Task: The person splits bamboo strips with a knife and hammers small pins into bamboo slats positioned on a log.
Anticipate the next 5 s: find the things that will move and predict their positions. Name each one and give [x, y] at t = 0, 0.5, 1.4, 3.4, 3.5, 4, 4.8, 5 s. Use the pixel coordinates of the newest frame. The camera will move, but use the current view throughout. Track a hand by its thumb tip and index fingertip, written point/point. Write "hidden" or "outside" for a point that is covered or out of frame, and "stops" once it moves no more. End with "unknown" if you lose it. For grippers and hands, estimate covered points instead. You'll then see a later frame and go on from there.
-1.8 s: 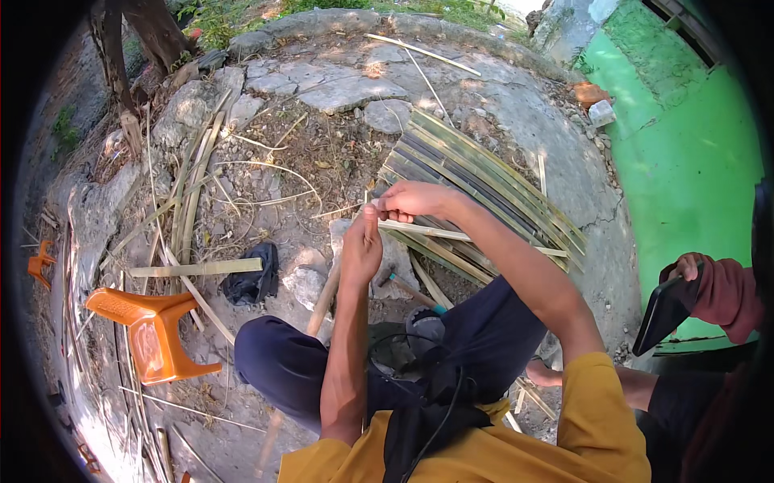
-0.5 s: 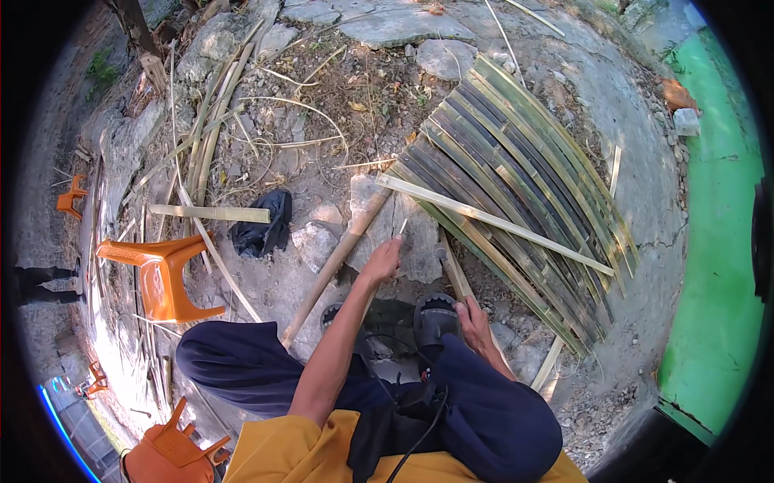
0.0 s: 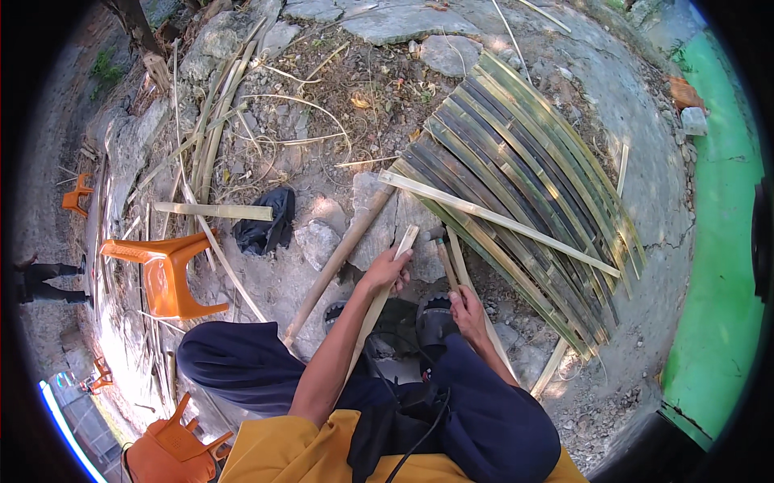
long bamboo slat, green outside and pale inside: [369, 321] [373, 321] [377, 320] [377, 320] [380, 327] [246, 322] [291, 147] [303, 148]
hammer with wooden handle and teal grip: [451, 275] [440, 265] [436, 262] [451, 268] [451, 269] [482, 271] [465, 281] [451, 284]
left hand: [411, 249]/[409, 258] [408, 244]/[406, 257] [407, 246]/[408, 259] [406, 245]/[400, 253] [414, 256]/[410, 261] [391, 266]/[375, 270] [387, 247]/[376, 237] [388, 229]/[384, 230]
right hand: [453, 290]/[449, 294] [451, 286]/[456, 272] [442, 277]/[445, 276] [457, 283]/[459, 280] [462, 285]/[463, 280] [484, 289]/[483, 287] [468, 299]/[469, 296] [456, 300]/[459, 295]

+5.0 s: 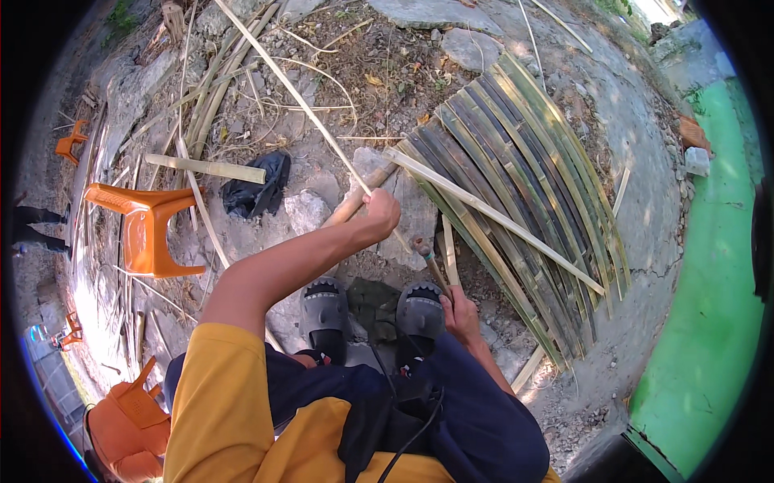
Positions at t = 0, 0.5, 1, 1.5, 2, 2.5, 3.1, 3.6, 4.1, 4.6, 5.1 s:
long bamboo slat, green outside and pale inside: [312, 117] [343, 114] [345, 113] [336, 116] [303, 125] [297, 127] [296, 128] [291, 131] [273, 130] [247, 155] [234, 294]
hammer with wooden handle and teal grip: [439, 277] [445, 278] [438, 270] [434, 273] [433, 273] [432, 273] [429, 274] [437, 266] [447, 261] stops
left hand: [383, 212]/[379, 213] [378, 203]/[376, 202] [382, 202]/[381, 206] [391, 206]/[386, 205] [390, 210]/[384, 211] [388, 210]/[382, 214] [390, 211]/[384, 216] [390, 215]/[384, 217] [388, 218]/[382, 219] [394, 237]/[383, 219] [400, 239]/[384, 228]
right hand: [443, 293]/[446, 289] [443, 291]/[446, 287] [441, 287]/[444, 285] [437, 288]/[442, 287] [435, 287]/[440, 286] [434, 288]/[441, 289] [434, 285]/[439, 286] [434, 284]/[438, 284] [447, 277]/[449, 286] stops

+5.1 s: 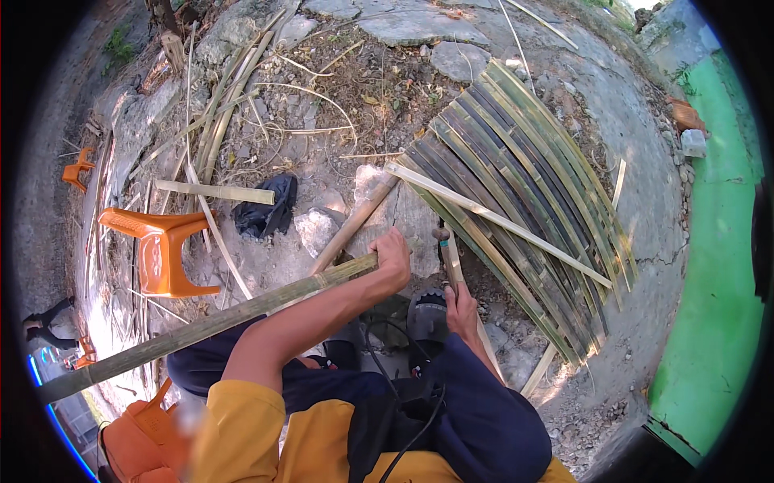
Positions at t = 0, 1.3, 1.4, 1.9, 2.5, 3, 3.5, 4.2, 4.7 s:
long bamboo slat, green outside and pale inside: [248, 310] [266, 350] [253, 344] [265, 342] [262, 339] [257, 279] [269, 294] [263, 306] [265, 298]
hammer with wooden handle and teal grip: [450, 268] [430, 263] [431, 263] [429, 262] [428, 262] [424, 255] [437, 249] stops
left hand: [405, 248]/[388, 239] [393, 250]/[389, 246] [379, 258]/[377, 247] [381, 360]/[385, 335] [312, 293]/[334, 299] [315, 228]/[343, 246] [334, 228]/[360, 247] [320, 244]/[348, 257] [305, 244]/[336, 257]
right hand: [450, 284]/[452, 284] [436, 278]/[440, 274] [436, 277]/[441, 273] [432, 276]/[439, 273] [430, 276]/[436, 275] [427, 268]/[432, 265] [436, 270]/[439, 265] [437, 274]/[438, 276] [439, 269]/[443, 269]

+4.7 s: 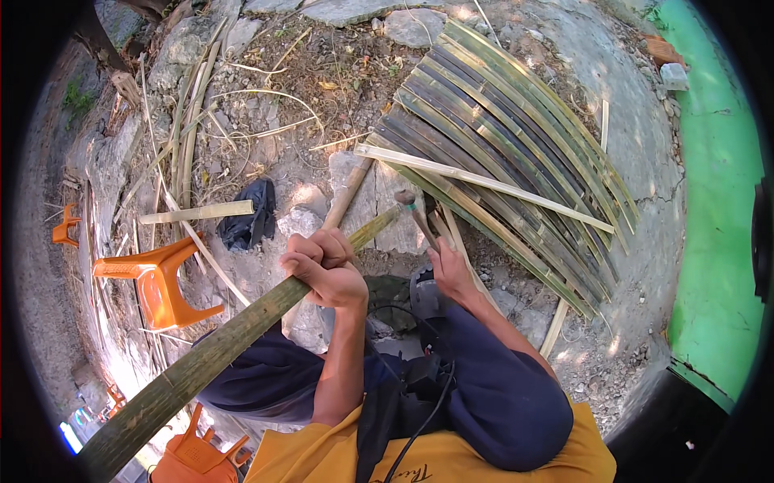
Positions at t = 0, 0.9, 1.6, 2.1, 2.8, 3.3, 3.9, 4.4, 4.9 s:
long bamboo slat, green outside and pale inside: [260, 314] [243, 293] [245, 291] [245, 292] [244, 303] [223, 295] [201, 255] [247, 204] [271, 232]
hammer with wooden handle and teal grip: [426, 232] [428, 224] [424, 241] [422, 239] [418, 233] [437, 239] [449, 247] [455, 244] [455, 244]
left hand: [277, 257]/[314, 261] [238, 259]/[278, 267] [244, 257]/[282, 262] [251, 260]/[289, 265] [254, 268]/[292, 270] [224, 264]/[266, 275] [188, 226]/[236, 260] [222, 159]/[246, 199] [202, 177]/[220, 208]
right hand: [431, 246]/[436, 245] [432, 241]/[436, 242] [431, 253]/[437, 252] [425, 250]/[431, 248] [424, 251]/[426, 250] [442, 252]/[449, 252] [451, 252]/[450, 229] [459, 288]/[456, 268] [477, 295]/[479, 277]

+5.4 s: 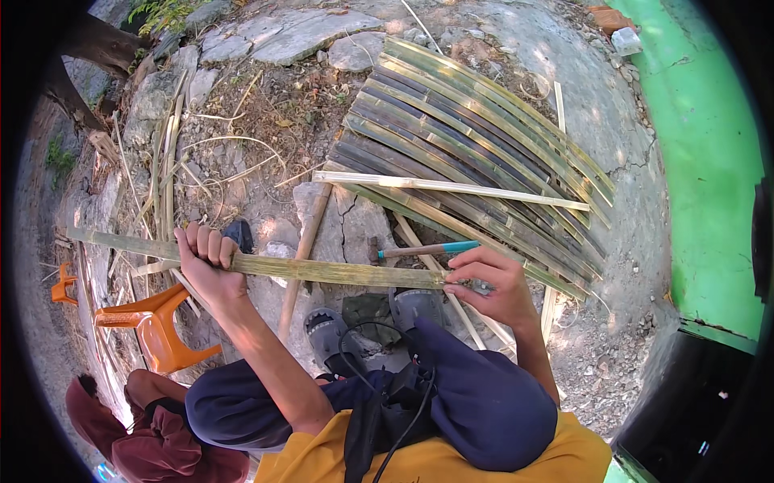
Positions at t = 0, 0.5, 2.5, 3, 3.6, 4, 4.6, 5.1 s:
long bamboo slat, green outside and pale inside: [252, 264] [251, 264] [211, 260] [212, 240] [236, 193] [234, 205] [247, 218] [237, 226]
left hand: [176, 224]/[193, 248] [179, 229]/[195, 252] [169, 229]/[205, 254] [172, 199]/[206, 221] [195, 138]/[209, 142] [189, 156]/[199, 167] [203, 166]/[210, 176] [176, 182]/[185, 190]
right hand: [452, 288]/[454, 277] [448, 283]/[452, 273] [422, 269]/[419, 261] [416, 270]/[415, 263] [408, 289]/[403, 290] [411, 284]/[405, 290] [411, 288]/[409, 296] [424, 274]/[416, 287]

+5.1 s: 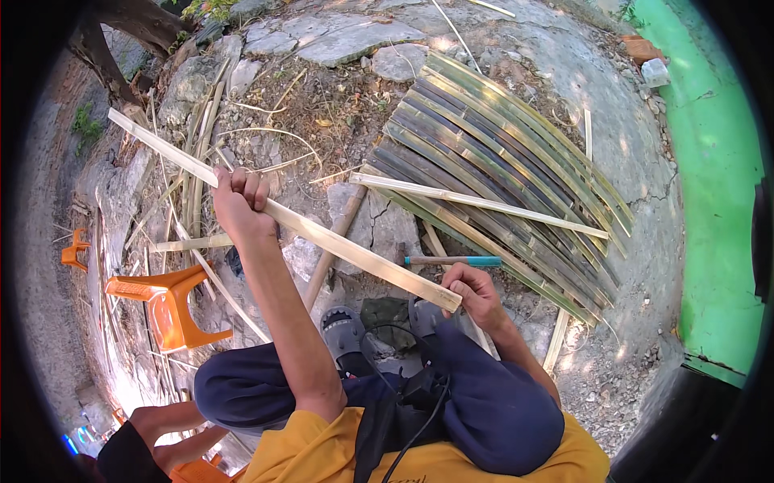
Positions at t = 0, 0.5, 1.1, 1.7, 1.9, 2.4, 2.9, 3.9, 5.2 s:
long bamboo slat, green outside and pale inside: [278, 213] [294, 222] [288, 222] [286, 221] [287, 225] [284, 221] [282, 224] [290, 222] [287, 240]
left hand: [218, 162]/[227, 172] [227, 163]/[235, 169] [222, 167]/[231, 171] [205, 177]/[217, 177] [205, 180]/[216, 181] [204, 181]/[217, 181] [202, 184]/[215, 183] [200, 197]/[213, 195] [201, 190]/[210, 192]
right hand: [451, 281]/[442, 292] [451, 295]/[443, 299] [454, 290]/[448, 289] [449, 268]/[440, 284] [461, 276]/[444, 271] [440, 307]/[446, 265] [434, 295]/[445, 264] [460, 256]/[447, 256] [465, 304]/[452, 308]

